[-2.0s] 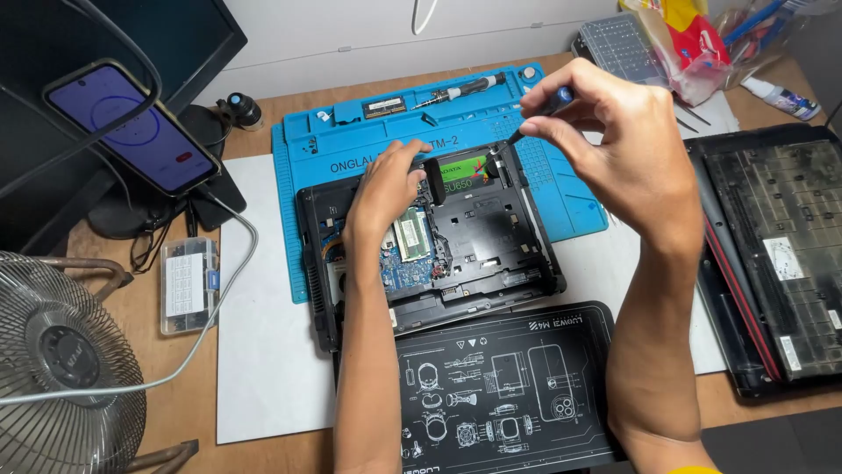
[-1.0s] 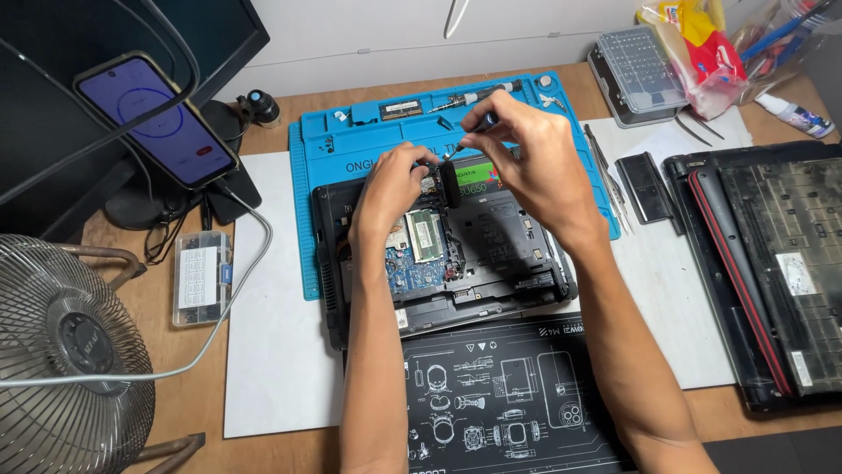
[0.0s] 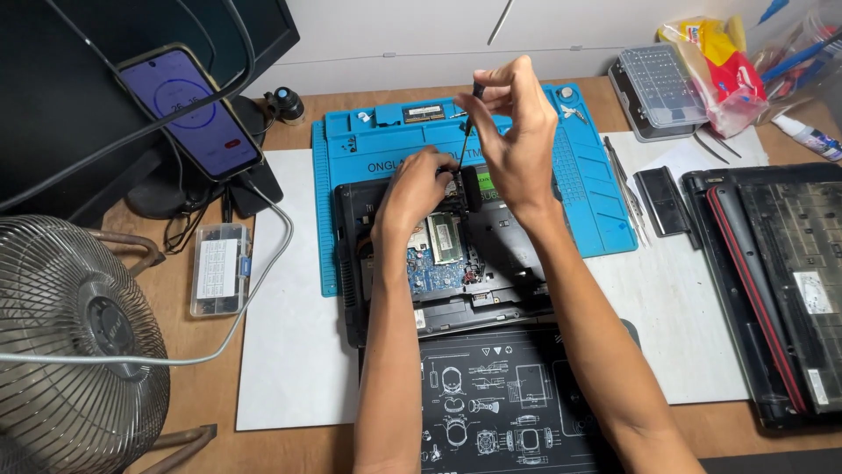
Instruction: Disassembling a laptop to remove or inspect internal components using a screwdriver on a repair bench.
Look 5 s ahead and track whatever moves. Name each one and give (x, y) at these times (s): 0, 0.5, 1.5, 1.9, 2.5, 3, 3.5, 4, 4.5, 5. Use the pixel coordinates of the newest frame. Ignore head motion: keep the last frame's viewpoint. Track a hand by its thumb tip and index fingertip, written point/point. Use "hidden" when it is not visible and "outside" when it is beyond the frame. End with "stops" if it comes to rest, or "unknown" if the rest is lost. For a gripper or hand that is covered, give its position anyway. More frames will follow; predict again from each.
black precision screwdriver with blue cap: (470, 124) (486, 127) (487, 126) (489, 133) (490, 126) (494, 122) (507, 114) (528, 107) (599, 97) (592, 100)
left hand: (451, 175)/(458, 163) (450, 173)/(458, 169) (447, 175)/(460, 167) (449, 175)/(460, 166) (448, 173)/(458, 170) (450, 174)/(457, 169) (459, 173)/(456, 171) (469, 171)/(464, 172) (466, 166)/(461, 173) (465, 164)/(460, 172)
right hand: (457, 95)/(481, 90) (496, 103)/(510, 92) (493, 115)/(504, 94) (487, 112)/(511, 102) (506, 109)/(513, 93) (508, 107)/(516, 87) (528, 97)/(550, 72) (551, 82)/(585, 57) (619, 72)/(648, 51) (604, 79)/(631, 58)

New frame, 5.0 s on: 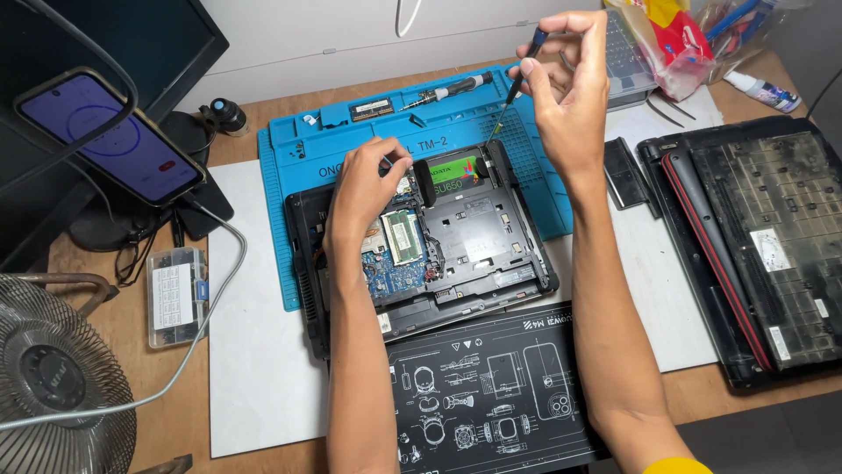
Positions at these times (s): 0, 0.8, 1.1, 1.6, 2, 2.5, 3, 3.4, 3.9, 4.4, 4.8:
black precision screwdriver with blue cap: (518, 82) (500, 92) (503, 95) (501, 93) (500, 97) (501, 91) (474, 90) (466, 92) (464, 91) (438, 118) (439, 121)
left hand: (411, 159)/(407, 168) (410, 158)/(408, 168) (410, 158)/(409, 166) (410, 155)/(402, 173) (409, 162)/(409, 167) (414, 166)/(407, 171) (417, 159)/(420, 163) (418, 159)/(422, 162) (407, 156)/(408, 166) (397, 154)/(395, 163) (325, 151)/(325, 161)
right hand: (527, 58)/(549, 34) (516, 63)/(520, 52) (519, 61)/(526, 45) (513, 62)/(523, 45) (494, 62)/(527, 45) (514, 64)/(530, 35) (502, 53)/(537, 26) (492, 57)/(527, 29) (485, 57)/(523, 39) (441, 94)/(461, 85) (442, 98)/(464, 88)

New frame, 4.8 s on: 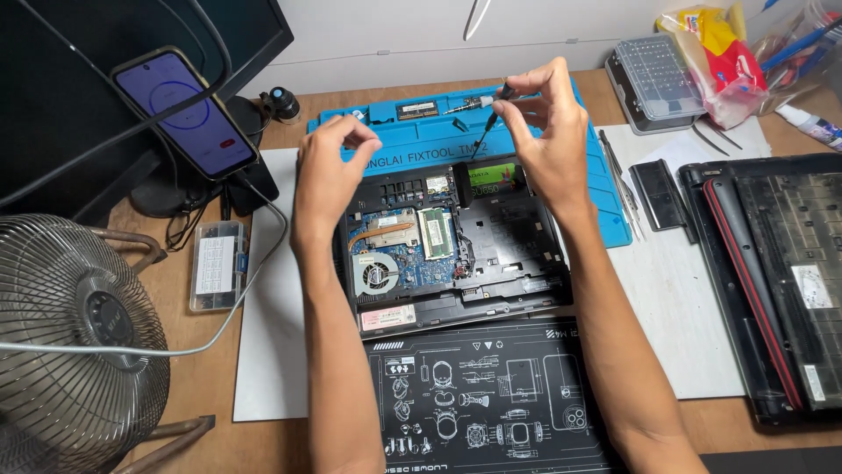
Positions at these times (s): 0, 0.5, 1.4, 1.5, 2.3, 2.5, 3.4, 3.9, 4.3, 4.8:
black precision screwdriver with blue cap: (489, 122) (494, 119) (489, 119) (490, 118) (489, 118) (491, 117) (586, 119) (577, 126) (568, 130) (569, 124)
left hand: (375, 142)/(375, 151) (332, 136)/(336, 133) (327, 143)/(335, 135) stops
right hand: (495, 101)/(519, 93) (500, 97)/(524, 88) (497, 99)/(521, 89) (495, 99)/(519, 89) (496, 99)/(520, 89) (498, 97)/(523, 85) (598, 86)/(612, 73) (579, 104)/(594, 98) (569, 110)/(581, 101) (575, 95)/(588, 90)

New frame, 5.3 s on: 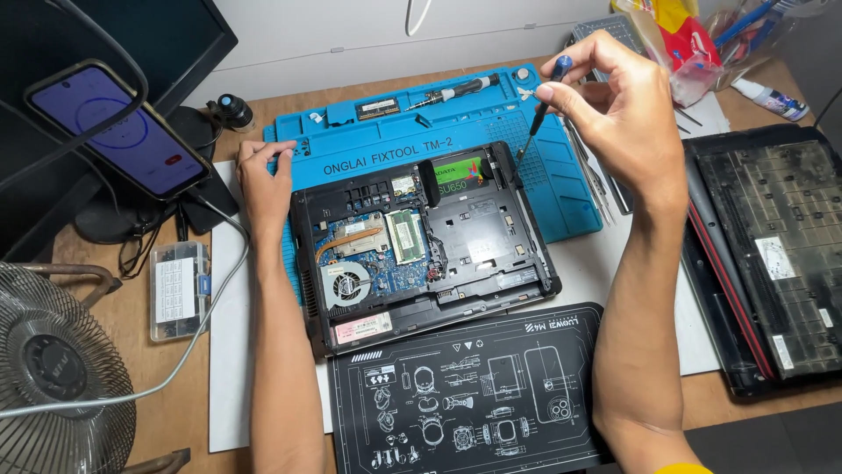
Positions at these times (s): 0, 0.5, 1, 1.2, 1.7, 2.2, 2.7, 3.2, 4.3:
black precision screwdriver with blue cap: (538, 118) (522, 115) (444, 152) (437, 167) (403, 172) (334, 231) (335, 233) (333, 220) (352, 218)
left hand: (285, 150)/(294, 142) (285, 150)/(294, 143) (285, 150)/(294, 143) (284, 149)/(295, 144) (286, 150)/(295, 144) (284, 150)/(295, 144) (286, 149)/(295, 145) (324, 179)/(341, 171) (356, 231)/(376, 221)
right hand: (540, 84)/(553, 78) (524, 83)/(547, 77) (444, 132)/(468, 119) (435, 141)/(457, 128) (412, 152)/(429, 138) (325, 250)/(334, 228) (328, 253)/(348, 221) (328, 226)/(340, 205) (335, 229)/(348, 215)

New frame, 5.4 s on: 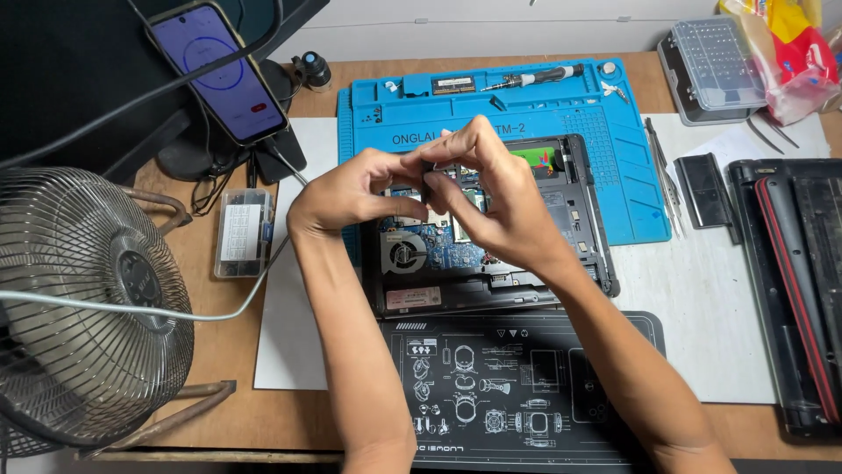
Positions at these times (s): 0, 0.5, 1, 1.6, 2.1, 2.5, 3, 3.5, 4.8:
black precision screwdriver with blue cap: (428, 191) (423, 183) (448, 158) (505, 112) (539, 105) (471, 143) (423, 228) (408, 225) (415, 219)
left hand: (435, 227)/(449, 197) (437, 216)/(439, 203) (424, 215)/(431, 190) (364, 122)/(371, 117) (367, 108)/(366, 114) (361, 133)/(365, 137) (379, 205)/(389, 201) (396, 218)/(403, 218) (398, 221)/(399, 230)
right hand: (428, 177)/(430, 162) (412, 196)/(421, 168) (465, 139)/(483, 112) (536, 96)/(584, 78) (572, 85)/(620, 57) (476, 158)/(453, 119) (431, 237)/(434, 228) stops

